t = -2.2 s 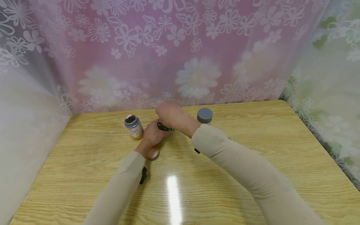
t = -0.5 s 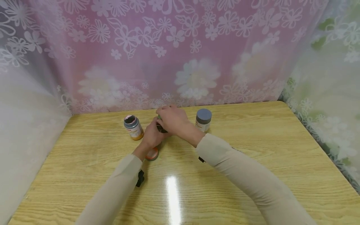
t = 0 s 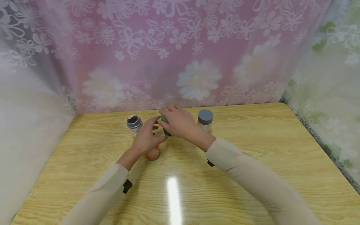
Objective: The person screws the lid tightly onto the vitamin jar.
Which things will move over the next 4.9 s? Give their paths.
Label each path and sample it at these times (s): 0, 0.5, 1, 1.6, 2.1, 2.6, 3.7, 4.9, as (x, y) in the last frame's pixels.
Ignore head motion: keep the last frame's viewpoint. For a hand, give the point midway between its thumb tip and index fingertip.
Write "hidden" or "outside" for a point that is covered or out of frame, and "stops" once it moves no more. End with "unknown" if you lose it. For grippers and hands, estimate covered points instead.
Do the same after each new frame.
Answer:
left hand: (168, 126) (153, 134) (137, 138) (138, 128) (141, 126) (144, 128) stops
right hand: (163, 118) (164, 133) (161, 154) (160, 158) unknown

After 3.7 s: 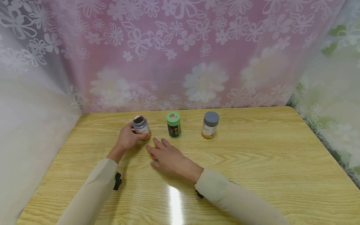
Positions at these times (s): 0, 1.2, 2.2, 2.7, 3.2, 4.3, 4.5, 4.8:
gray jar lid with orange and white inside: (155, 152) (153, 153) (153, 153) (152, 140) (146, 122) (137, 115) stops
right hand: (152, 154) (158, 158) (155, 154) (152, 143) (142, 122) (140, 116) (139, 118) (141, 120)

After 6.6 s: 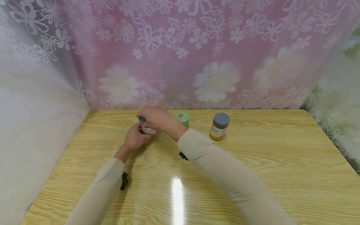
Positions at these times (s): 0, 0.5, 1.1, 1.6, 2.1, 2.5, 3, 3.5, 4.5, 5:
right hand: (144, 123) (144, 121) (144, 117) (144, 124) (143, 121) (139, 117) (143, 123) (143, 119) (144, 124) (144, 121)

